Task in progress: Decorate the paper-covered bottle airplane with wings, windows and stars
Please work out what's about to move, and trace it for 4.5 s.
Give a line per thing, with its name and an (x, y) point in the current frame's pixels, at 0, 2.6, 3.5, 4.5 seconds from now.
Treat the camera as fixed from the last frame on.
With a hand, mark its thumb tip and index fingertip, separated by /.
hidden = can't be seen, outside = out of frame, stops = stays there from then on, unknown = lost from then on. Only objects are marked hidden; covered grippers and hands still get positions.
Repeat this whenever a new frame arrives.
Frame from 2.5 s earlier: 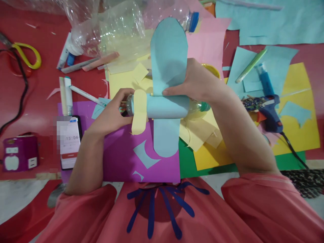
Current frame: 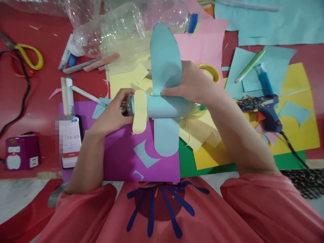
bottle airplane with blue paper wings: (166, 106) (161, 88) (156, 73) (146, 78)
left hand: (141, 117)/(136, 96) (131, 95)/(128, 93) (120, 99)/(115, 96) (113, 99)/(117, 98)

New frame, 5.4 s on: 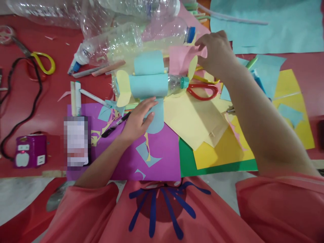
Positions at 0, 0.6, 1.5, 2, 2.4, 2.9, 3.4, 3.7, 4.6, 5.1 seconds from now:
pale yellow paper sheet: (192, 120) (192, 120) (187, 128) (183, 143) (183, 145) (177, 134) (175, 136) (175, 137) stops
pink paper sheet: (185, 59) (185, 58) (193, 57) stops
left hand: (154, 114)/(159, 104) (157, 117)/(162, 102) (165, 112)/(173, 101) (152, 111)/(161, 109) (158, 115)/(164, 109) (152, 113)/(156, 108) (145, 114)/(150, 115) (146, 113)/(152, 114) (169, 137)/(171, 122) (169, 138)/(171, 123)
right hand: (199, 57)/(195, 48) (203, 58)/(197, 59) (184, 154)/(179, 158) (182, 126)/(174, 117) (185, 118)/(181, 118) (184, 110)/(177, 109) (185, 115)/(171, 111) (181, 118)/(170, 115) (175, 132)/(167, 117) (177, 131)/(170, 119)

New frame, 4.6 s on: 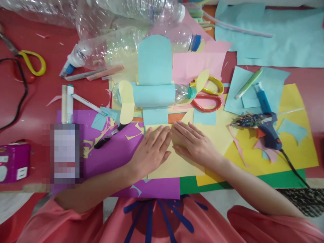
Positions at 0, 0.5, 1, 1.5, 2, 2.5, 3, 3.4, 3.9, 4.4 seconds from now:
right hand: (175, 144)/(168, 128) (178, 143)/(171, 129) (179, 146)/(173, 130) (180, 146)/(173, 134) (173, 156)/(173, 131) (172, 156)/(170, 130) (173, 154)/(171, 131) (173, 154)/(172, 134) (174, 153)/(171, 137) (175, 152)/(171, 137)

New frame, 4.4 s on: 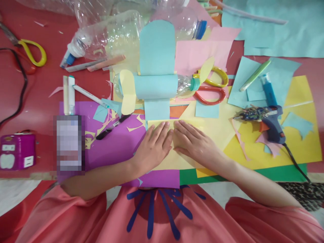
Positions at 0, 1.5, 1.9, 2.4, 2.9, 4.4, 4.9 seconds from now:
pale yellow paper sheet: (176, 144) (177, 145) (177, 145) (178, 144) (188, 113) (166, 64) (167, 68)
scissors with red and yellow handles: (205, 86) (205, 86) (205, 86) (205, 86) (205, 86) hidden (214, 161)
left hand: (169, 144)/(172, 130) (164, 143)/(161, 128) (158, 142)/(156, 127) (159, 133)/(157, 119) (155, 114)/(149, 125) (155, 110)/(156, 103) (160, 114)/(158, 109)
right hand: (175, 145)/(172, 130) (191, 136)/(188, 124) (198, 135)/(196, 127) (195, 121)/(192, 124) (226, 86)/(217, 79) unknown

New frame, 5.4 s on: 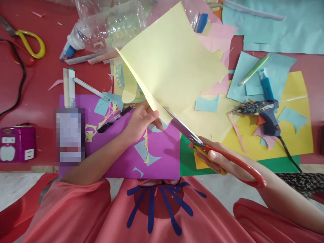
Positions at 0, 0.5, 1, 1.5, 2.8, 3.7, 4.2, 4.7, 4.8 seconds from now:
pale yellow paper sheet: (171, 62) (171, 64) (171, 62) (172, 63) (175, 68) (174, 67) (175, 69) (180, 76) (179, 77)
scissors with red and yellow handles: (207, 147) (206, 147) (205, 147) (203, 147) hidden (199, 148) (203, 149) (200, 148) (199, 148)
left hand: (164, 112)/(162, 107) (164, 111)/(163, 108) (163, 112)/(161, 111) (161, 114)/(157, 109) (162, 114)/(157, 107) (158, 111)/(153, 111) (157, 106)/(149, 110) (162, 112)/(154, 110) (162, 113)/(155, 110)

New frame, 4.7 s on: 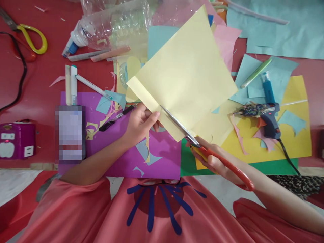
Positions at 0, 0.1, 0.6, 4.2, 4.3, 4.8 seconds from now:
pale yellow paper sheet: (184, 76) (184, 77) (180, 75) (184, 129) (184, 134) (184, 134)
scissors with red and yellow handles: (201, 149) (201, 149) (199, 148) hidden (254, 58) (232, 71)
left hand: (165, 112)/(157, 109) (165, 113)/(158, 110) (165, 111)/(157, 109) (157, 126)/(169, 114) (156, 125)/(170, 116) (153, 107)/(158, 105)

